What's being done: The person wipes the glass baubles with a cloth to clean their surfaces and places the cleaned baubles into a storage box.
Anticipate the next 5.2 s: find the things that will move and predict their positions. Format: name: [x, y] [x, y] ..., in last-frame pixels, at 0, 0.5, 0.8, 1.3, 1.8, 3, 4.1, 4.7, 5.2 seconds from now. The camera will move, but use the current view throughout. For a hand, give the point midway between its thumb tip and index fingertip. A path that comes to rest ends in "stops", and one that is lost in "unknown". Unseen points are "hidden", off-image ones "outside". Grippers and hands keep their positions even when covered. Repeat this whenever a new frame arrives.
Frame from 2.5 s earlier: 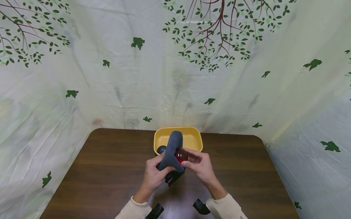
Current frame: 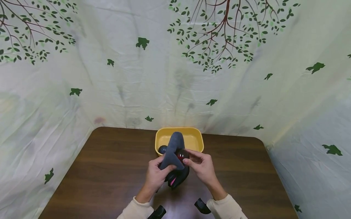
dark blue-gray cloth: [173, 158] [171, 155] [171, 157] [174, 158] [173, 156] [151, 153] [142, 161] [144, 163] [147, 162]
red glass bauble: [183, 156] [181, 156] [181, 156] [184, 158] [183, 156] [193, 146] [194, 146] [192, 147] [175, 151]
left hand: [170, 160] [169, 158] [170, 160] [173, 159] [169, 157] [146, 152] [138, 160] [139, 163] [142, 166]
right hand: [178, 155] [178, 156] [179, 157] [179, 154] [176, 154] [188, 143] stops

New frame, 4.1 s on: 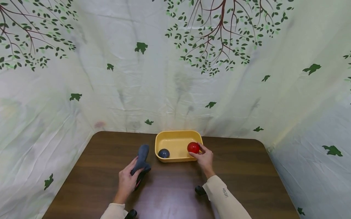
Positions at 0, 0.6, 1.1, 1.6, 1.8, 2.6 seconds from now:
dark blue-gray cloth: [142, 164] [144, 167] [147, 165] [142, 170] [143, 171] [141, 174]
red glass bauble: [193, 148] [191, 149] [175, 153] stops
left hand: [137, 163] [139, 166] [142, 169] [143, 174] [144, 175] [147, 177]

